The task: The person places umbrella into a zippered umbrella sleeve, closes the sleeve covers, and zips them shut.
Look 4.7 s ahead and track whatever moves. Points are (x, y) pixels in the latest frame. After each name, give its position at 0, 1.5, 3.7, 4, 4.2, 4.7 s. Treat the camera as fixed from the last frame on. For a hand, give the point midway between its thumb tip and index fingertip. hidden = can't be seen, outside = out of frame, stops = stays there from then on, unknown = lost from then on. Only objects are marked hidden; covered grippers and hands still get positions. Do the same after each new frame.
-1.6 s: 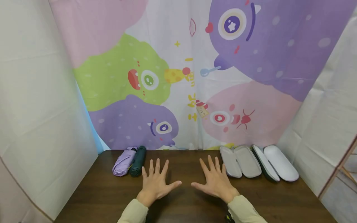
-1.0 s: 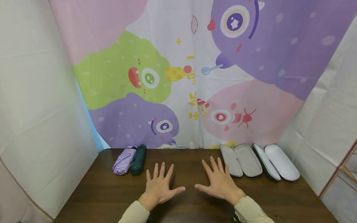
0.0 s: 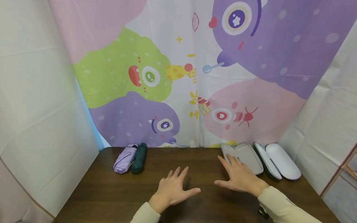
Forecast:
lavender zippered umbrella case with grey lining: (243, 159) (243, 159) (235, 161) (233, 163) (230, 165) (227, 167)
left hand: (191, 174) (208, 165) (219, 167) (217, 165) (216, 167) (213, 168)
right hand: (213, 165) (239, 144) (247, 159) unknown

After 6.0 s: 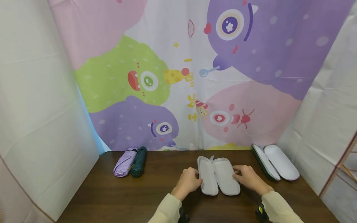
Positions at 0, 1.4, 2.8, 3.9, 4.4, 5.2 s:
lavender zippered umbrella case with grey lining: (218, 177) (203, 177) (200, 177) (192, 181) stops
left hand: (197, 177) (184, 176) (181, 176) (172, 178) (171, 177) (155, 161)
right hand: (228, 169) (214, 171) (212, 170) (205, 175) stops

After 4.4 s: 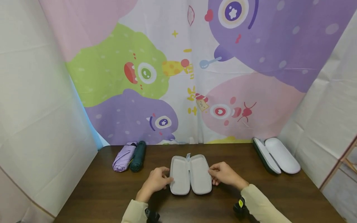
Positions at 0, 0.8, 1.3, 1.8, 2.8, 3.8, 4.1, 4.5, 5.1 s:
left hand: (170, 171) (155, 156) (135, 148) (116, 152) (119, 156) (121, 159) stops

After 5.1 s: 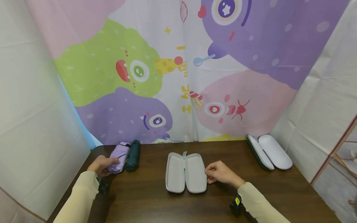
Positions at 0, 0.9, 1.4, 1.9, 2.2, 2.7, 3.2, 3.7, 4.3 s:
folded lavender umbrella: (118, 158) (118, 158) (116, 160) (118, 161) (117, 163) (117, 161) (125, 155) (136, 154) (154, 167)
left hand: (116, 160) (115, 157) (115, 160) (117, 161) (118, 163) (117, 164) (125, 158) (136, 157) (152, 168)

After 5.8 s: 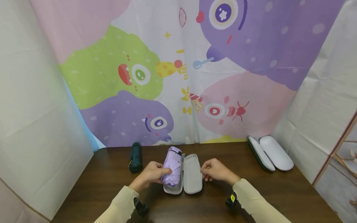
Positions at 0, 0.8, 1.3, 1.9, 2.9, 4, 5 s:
right hand: (198, 169) (198, 168) (197, 167) (197, 167) (198, 167) (197, 163) (189, 164)

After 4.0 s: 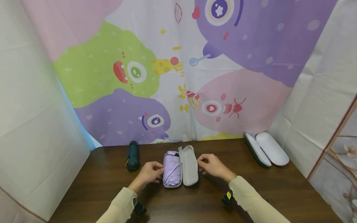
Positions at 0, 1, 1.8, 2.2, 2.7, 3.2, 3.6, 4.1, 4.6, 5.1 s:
folded lavender umbrella: (172, 169) (173, 169) (176, 169) (175, 170) (177, 174) hidden hidden hidden hidden hidden
left hand: (164, 167) (164, 168) (164, 170) (166, 170) (167, 172) (166, 172) (167, 169) (171, 166) (171, 167) (172, 162)
right hand: (194, 160) (187, 161) (186, 160) (185, 161) (183, 164) (181, 165) (178, 169) (179, 170) stops

